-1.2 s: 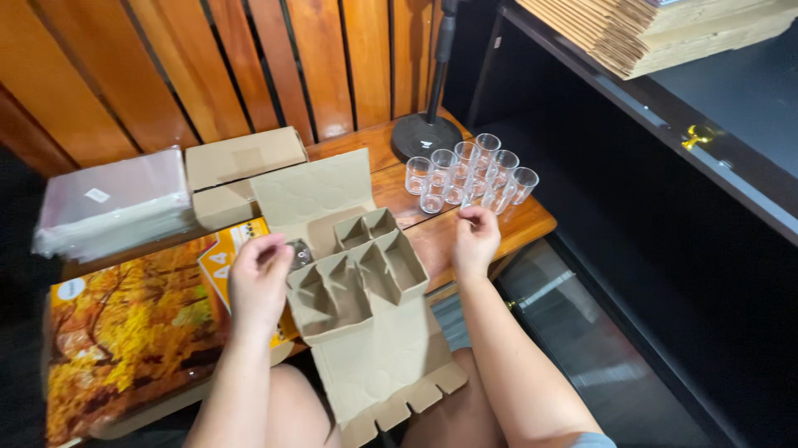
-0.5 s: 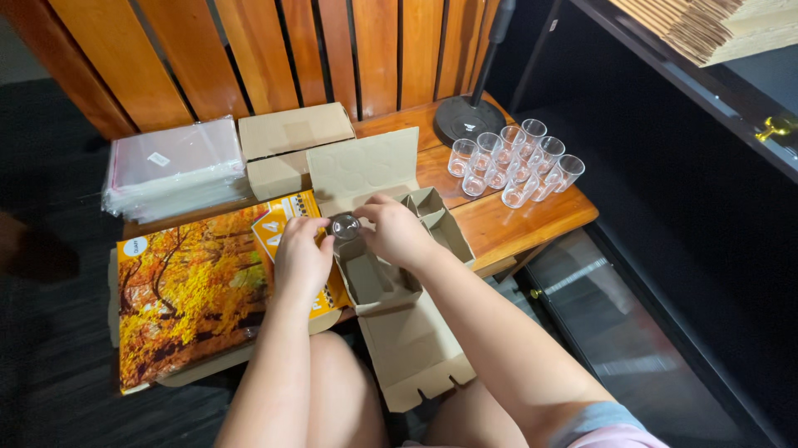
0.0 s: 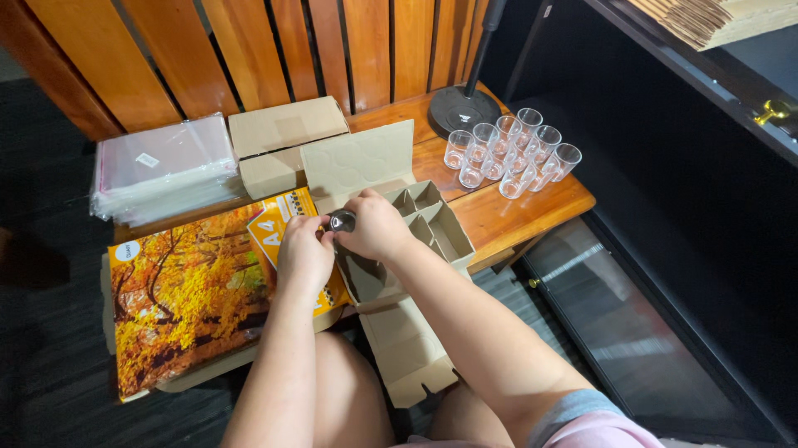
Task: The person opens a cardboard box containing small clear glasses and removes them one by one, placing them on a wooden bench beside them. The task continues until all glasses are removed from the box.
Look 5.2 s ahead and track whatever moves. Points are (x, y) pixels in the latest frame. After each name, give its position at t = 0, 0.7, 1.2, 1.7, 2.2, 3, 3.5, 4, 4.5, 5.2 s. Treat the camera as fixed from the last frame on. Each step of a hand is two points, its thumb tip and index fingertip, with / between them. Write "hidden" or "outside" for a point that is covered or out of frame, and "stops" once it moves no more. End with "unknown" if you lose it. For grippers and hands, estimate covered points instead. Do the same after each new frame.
small clear shot glass: (340, 223) (345, 222) (340, 221) (350, 209) (430, 204) (501, 195) (502, 188) (501, 188) (499, 185) (497, 192)
left hand: (327, 234)/(325, 221) (327, 232)/(327, 218) (327, 235)/(326, 221) (331, 217)/(326, 202) (437, 207)/(430, 217) (505, 209)/(487, 192) (501, 197)/(488, 184) (499, 195)/(486, 187) (494, 192)/(481, 178) (415, 431)/(414, 377)
right hand: (340, 236)/(346, 216) (347, 239)/(347, 214) (344, 239)/(344, 214) (342, 226)/(353, 194) (428, 228)/(446, 188) (486, 211)/(509, 196) (489, 202)/(509, 189) (490, 201)/(508, 191) (487, 200)/(511, 191) (505, 374)/(501, 329)

